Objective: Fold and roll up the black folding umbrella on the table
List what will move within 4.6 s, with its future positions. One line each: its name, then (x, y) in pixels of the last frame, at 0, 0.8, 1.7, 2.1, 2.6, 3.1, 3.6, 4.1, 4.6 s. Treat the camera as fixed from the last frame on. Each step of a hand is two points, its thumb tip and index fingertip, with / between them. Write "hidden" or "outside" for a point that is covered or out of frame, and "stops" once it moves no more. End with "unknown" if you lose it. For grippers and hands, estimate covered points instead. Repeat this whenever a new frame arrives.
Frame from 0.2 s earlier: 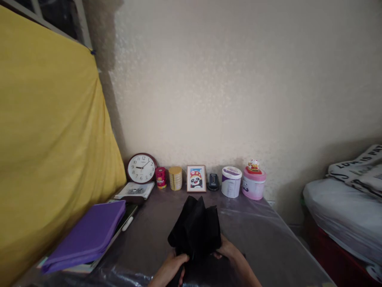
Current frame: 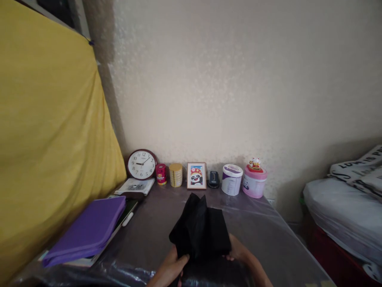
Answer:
black folding umbrella: (197, 229) (204, 237) (202, 237) (206, 234) (206, 233) (205, 230) (205, 228) (203, 227) (199, 229)
right hand: (222, 249)/(221, 252) (212, 201)/(209, 201) (209, 198)/(210, 202) (208, 197)/(208, 200) (208, 197)/(207, 198) (208, 205)/(206, 204) (207, 206)/(206, 207) (203, 198)/(201, 198) (200, 195)/(197, 194)

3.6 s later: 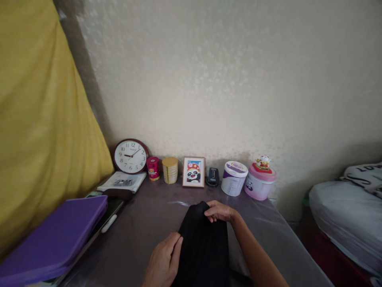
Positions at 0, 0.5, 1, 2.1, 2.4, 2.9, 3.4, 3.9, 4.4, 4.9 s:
black folding umbrella: (202, 243) (199, 241) (195, 243) (197, 261) (198, 263) (197, 260) (200, 248) (198, 254) (198, 261) (199, 252)
left hand: (182, 240)/(181, 254) (176, 237)/(174, 250) (172, 235)/(174, 236) outside/(168, 262) outside/(175, 268) outside/(187, 266) outside/(184, 266) outside/(183, 262) outside/(178, 262) outside/(176, 262)
right hand: (206, 216)/(204, 215) (201, 204)/(198, 202) (197, 200)/(194, 197) (195, 216)/(189, 218) (187, 217)/(183, 219) (185, 225)/(181, 226) (183, 254)/(176, 253) (191, 222)/(188, 220) (195, 218)/(194, 216) (230, 252)/(231, 246)

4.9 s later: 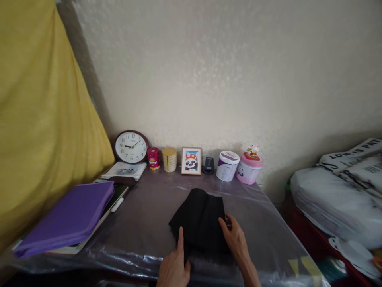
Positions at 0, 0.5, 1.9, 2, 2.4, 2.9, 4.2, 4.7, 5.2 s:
left hand: (185, 260)/(179, 228) (184, 260)/(179, 229) (183, 262)/(188, 229) (183, 261)/(186, 228) (184, 260)/(183, 227) (183, 261)/(178, 228) (185, 256)/(179, 229) (184, 256)/(179, 229) (186, 257)/(181, 226)
right hand: (222, 219)/(224, 216) (210, 213)/(209, 207) (181, 216)/(177, 215) (184, 217)/(179, 218) (185, 220)/(180, 217) (190, 194)/(187, 190) (216, 213)/(214, 210) (189, 199)/(191, 194) (184, 202)/(188, 195)

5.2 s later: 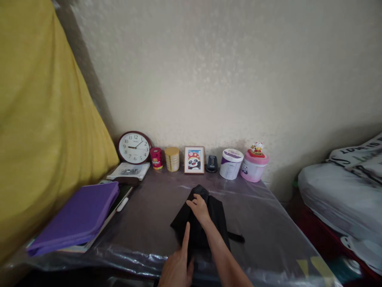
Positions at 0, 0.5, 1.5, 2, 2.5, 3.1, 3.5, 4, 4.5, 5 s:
left hand: (190, 257)/(184, 226) (189, 253)/(189, 227) (189, 252)/(184, 227) (190, 249)/(184, 229) (189, 248)/(182, 227) (189, 246)/(182, 226) (189, 247)/(182, 226) (189, 249)/(182, 226) (187, 252)/(183, 226) (186, 254)/(192, 225)
right hand: (188, 201)/(191, 195) (184, 209)/(182, 204) (195, 192)/(193, 187) (210, 221)/(204, 218) (225, 214)/(221, 216) (224, 209)/(222, 212) (218, 203)/(216, 208) (197, 191)/(195, 192) (191, 195)/(192, 192) (187, 199)/(187, 195)

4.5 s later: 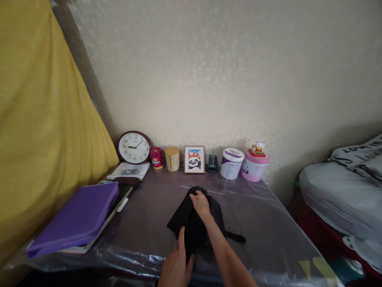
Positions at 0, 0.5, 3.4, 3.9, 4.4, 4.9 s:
black folding umbrella: (195, 218) (196, 218) (201, 222) stops
left hand: (188, 253)/(183, 226) (187, 254)/(192, 226) (186, 253)/(185, 236) (190, 252)/(179, 230) (189, 251)/(185, 224) (191, 250)/(185, 226)

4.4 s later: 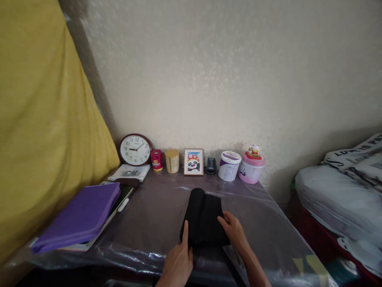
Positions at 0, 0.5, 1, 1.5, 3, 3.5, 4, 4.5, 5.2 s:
left hand: (188, 248)/(184, 223) (190, 248)/(184, 225) (188, 248)/(182, 227) (183, 257)/(191, 228) (186, 254)/(182, 226) (188, 252)/(182, 226) (187, 253)/(182, 226) (188, 249)/(181, 226) (187, 252)/(189, 230)
right hand: (219, 216)/(218, 214) (192, 200)/(193, 194) (186, 203)/(188, 198) (182, 205)/(182, 201) (215, 192)/(214, 189) (218, 217)/(218, 215) (198, 208)/(198, 201) (186, 211)/(187, 204) (179, 214)/(178, 222)

